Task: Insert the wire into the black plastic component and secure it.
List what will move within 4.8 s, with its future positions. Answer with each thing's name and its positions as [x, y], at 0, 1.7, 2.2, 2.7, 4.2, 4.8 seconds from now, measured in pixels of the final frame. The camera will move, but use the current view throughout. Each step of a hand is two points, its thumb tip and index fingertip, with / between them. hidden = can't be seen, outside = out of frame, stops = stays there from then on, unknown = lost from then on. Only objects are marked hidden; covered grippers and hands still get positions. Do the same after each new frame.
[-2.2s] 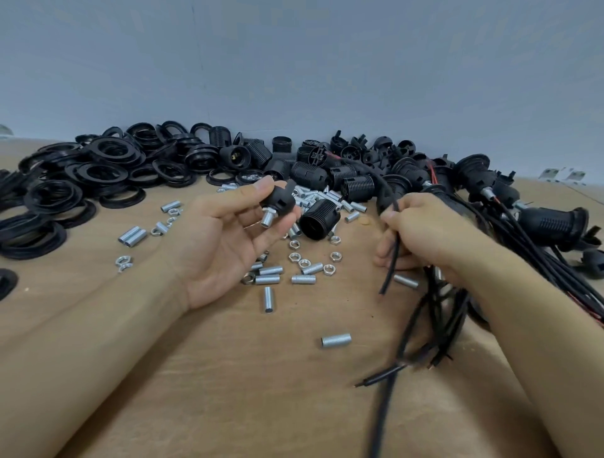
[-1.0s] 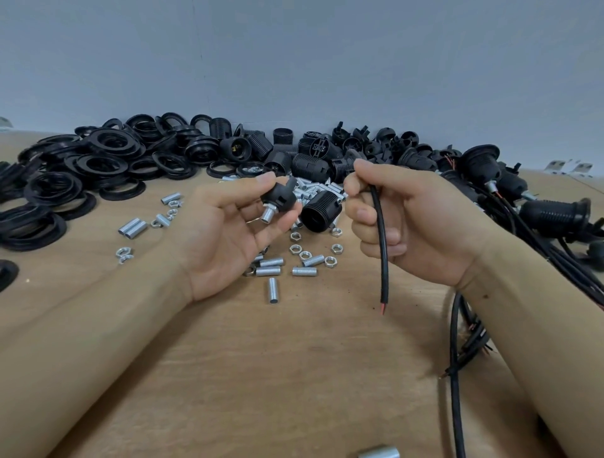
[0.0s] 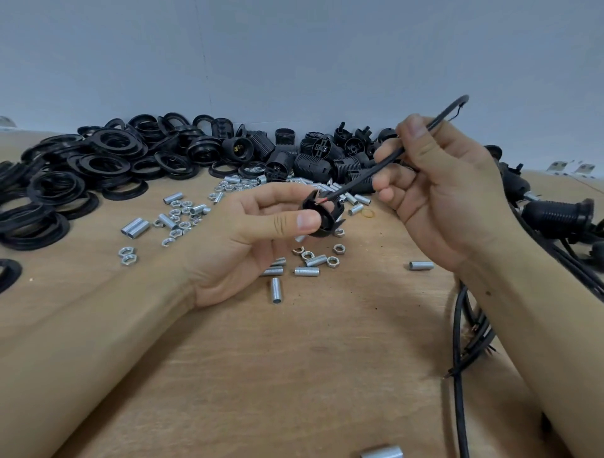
black socket cap with metal fitting: [322, 215] [420, 156] [491, 152] [528, 108] hidden hidden
black two-wire cable: [396, 154] [346, 167] [424, 182] [498, 67] [311, 180] [313, 191]
black threaded socket body: [324, 209] [324, 209] [324, 209] [324, 209] [282, 182] [288, 189]
left hand: [316, 225]/[325, 195] [287, 196]/[289, 182] [312, 216]/[316, 212] [293, 209]/[298, 209] [271, 147]/[306, 174] [279, 141]/[313, 186]
right hand: [405, 118]/[400, 131] [422, 143]/[420, 148] [488, 150]/[480, 144] [520, 78]/[503, 64] [323, 176]/[321, 192] [322, 178]/[318, 194]

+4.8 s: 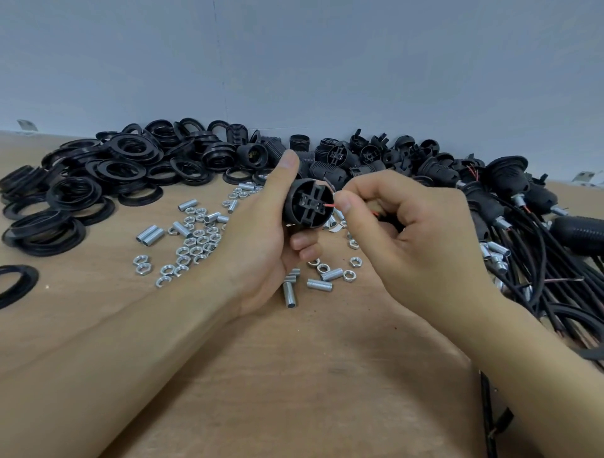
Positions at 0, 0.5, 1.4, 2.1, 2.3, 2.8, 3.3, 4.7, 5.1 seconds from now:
black socket cap with metal fitting: hidden [387, 224] [389, 242] [386, 245] [385, 246] [383, 248] [385, 248] [380, 275] [358, 272]
black two-wire cable: [333, 205] [371, 212] [368, 236] [365, 238] [367, 236] [364, 245] [369, 245] [470, 344] [460, 340]
black threaded socket body: [308, 203] [312, 206] [303, 211] [305, 212] [305, 215] [298, 220] [306, 220] [299, 220] [298, 217]
left hand: [298, 152]/[332, 198] [298, 154]/[321, 212] [293, 159]/[321, 210] [295, 161]/[323, 212] [295, 162]/[309, 222] [291, 167]/[316, 227] [292, 166]/[308, 221] [307, 178]/[305, 208] [292, 168]/[296, 208]
right hand: [343, 192]/[339, 209] [339, 193]/[347, 210] [337, 207]/[330, 214] [342, 203]/[326, 202] [342, 201]/[325, 204] [327, 214]/[311, 203] [331, 214]/[319, 204] [374, 254]/[376, 245] [347, 262]/[346, 247]

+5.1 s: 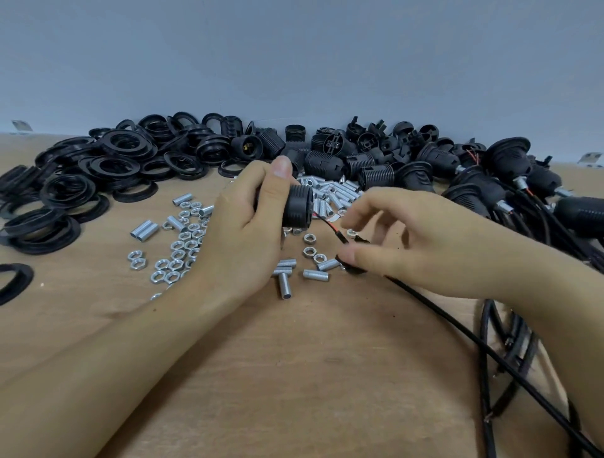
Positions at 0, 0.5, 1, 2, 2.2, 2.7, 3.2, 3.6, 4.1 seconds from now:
black socket cap with metal fitting: [353, 260] [377, 254] hidden hidden hidden hidden hidden hidden hidden
black two-wire cable: [458, 326] [341, 187] [365, 221] [369, 223] [366, 220] [349, 222] [329, 208] [314, 198] [312, 204]
left hand: [282, 155]/[289, 197] [272, 143]/[284, 202] [271, 142]/[299, 206] [268, 143]/[295, 206] [274, 144]/[301, 210] [269, 177]/[296, 217] [280, 177]/[303, 212] [278, 179]/[299, 210] [274, 173]/[300, 210]
right hand: [341, 250]/[340, 235] [336, 196]/[327, 195] [329, 198]/[326, 206] [332, 198]/[329, 207] [328, 198]/[325, 207] [313, 204]/[315, 211] [329, 201]/[300, 175] [326, 189]/[315, 189] [321, 202]/[314, 200]

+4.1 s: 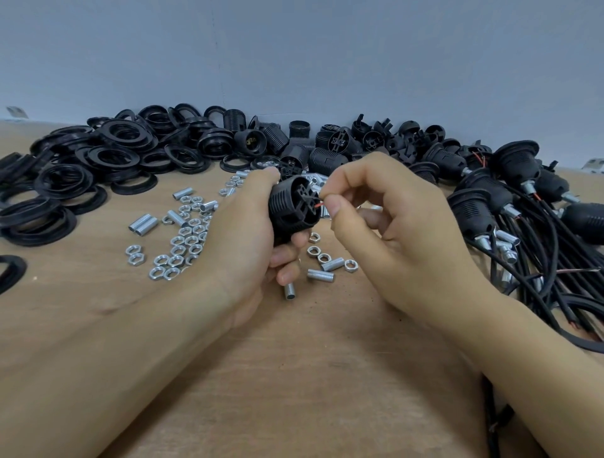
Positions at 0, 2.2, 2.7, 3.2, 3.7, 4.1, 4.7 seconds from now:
black socket cap with metal fitting: hidden hidden [419, 294] [379, 233] [394, 165] [386, 189] [391, 194]
black two-wire cable: [322, 202] [322, 213] [471, 347] [411, 303] [453, 226] [450, 245] [470, 250]
black threaded socket body: [293, 204] [301, 210] [290, 203] [267, 186] [272, 180] [281, 179] [264, 180]
left hand: [282, 169]/[309, 208] [266, 157]/[292, 215] [261, 153]/[274, 206] [233, 144]/[267, 193] [235, 133]/[259, 183] [248, 128]/[270, 174] [227, 130]/[256, 184]
right hand: [331, 201]/[324, 198] [323, 205]/[312, 190] [394, 311]/[374, 257] [359, 244]/[350, 187] [402, 160]/[395, 141] [400, 186]/[372, 164] [404, 173]/[377, 154]

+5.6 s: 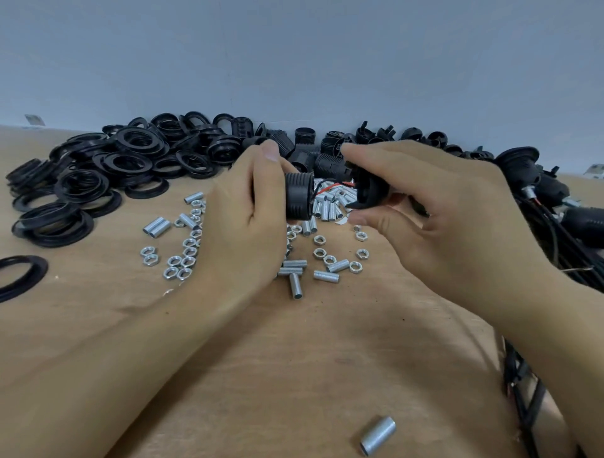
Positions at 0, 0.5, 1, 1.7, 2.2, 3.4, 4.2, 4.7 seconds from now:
black socket cap with metal fitting: [368, 187] [352, 198] [356, 204] [348, 216] [353, 221] [348, 230] [348, 241] [346, 225]
black two-wire cable: [417, 205] [396, 203] [407, 208] [391, 220] [401, 216] [399, 232] [399, 245] [395, 229]
black threaded socket body: [297, 195] [306, 202] [317, 213] [313, 220] [313, 228] [313, 229] [316, 240] [309, 226]
left hand: [263, 143]/[290, 187] [285, 151]/[307, 189] [298, 153]/[311, 203] [299, 171]/[308, 226] [304, 182]/[318, 214] [292, 180]/[301, 221] [296, 186]/[304, 229] [289, 164]/[318, 219]
right hand: [356, 210]/[348, 148] [331, 227]/[329, 152] [331, 239]/[329, 153] [329, 247]/[316, 171] [344, 252]/[316, 182] [328, 262]/[314, 172] [330, 272]/[309, 196] [332, 260]/[309, 180]

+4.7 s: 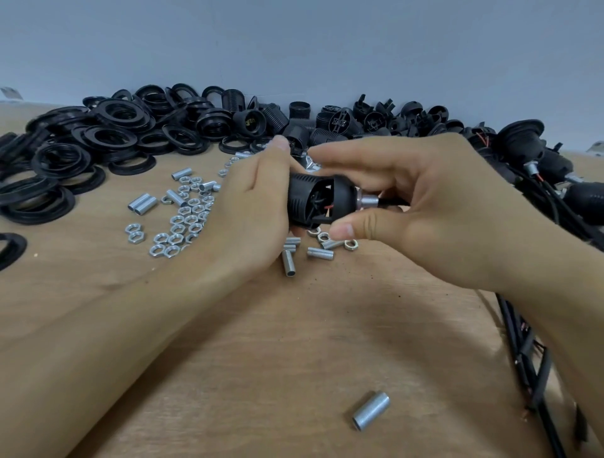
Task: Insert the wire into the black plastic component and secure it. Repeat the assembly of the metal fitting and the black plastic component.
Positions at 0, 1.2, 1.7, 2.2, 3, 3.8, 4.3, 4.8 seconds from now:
black socket cap with metal fitting: [342, 196] [324, 195] [324, 194] [320, 188] [360, 176] [364, 170] [362, 167] [359, 167]
black two-wire cable: [394, 201] [371, 212] [382, 203] [367, 197] [401, 188] [403, 182] stops
black threaded socket body: [302, 199] [294, 191] [294, 189] [293, 188] [328, 176] [332, 167] [328, 164] [325, 162]
black plastic shade ring: [131, 163] [131, 163] [131, 163] [131, 163] [172, 166] [241, 109] [285, 140] [301, 155]
left hand: [280, 133]/[312, 191] [254, 126]/[294, 182] unknown
right hand: [326, 234]/[302, 147] [299, 229]/[299, 158] [304, 221]/[315, 98] [306, 215]/[300, 140] [345, 190]/[361, 125] [350, 185]/[361, 126] [350, 186]/[350, 130] [346, 185]/[347, 141]

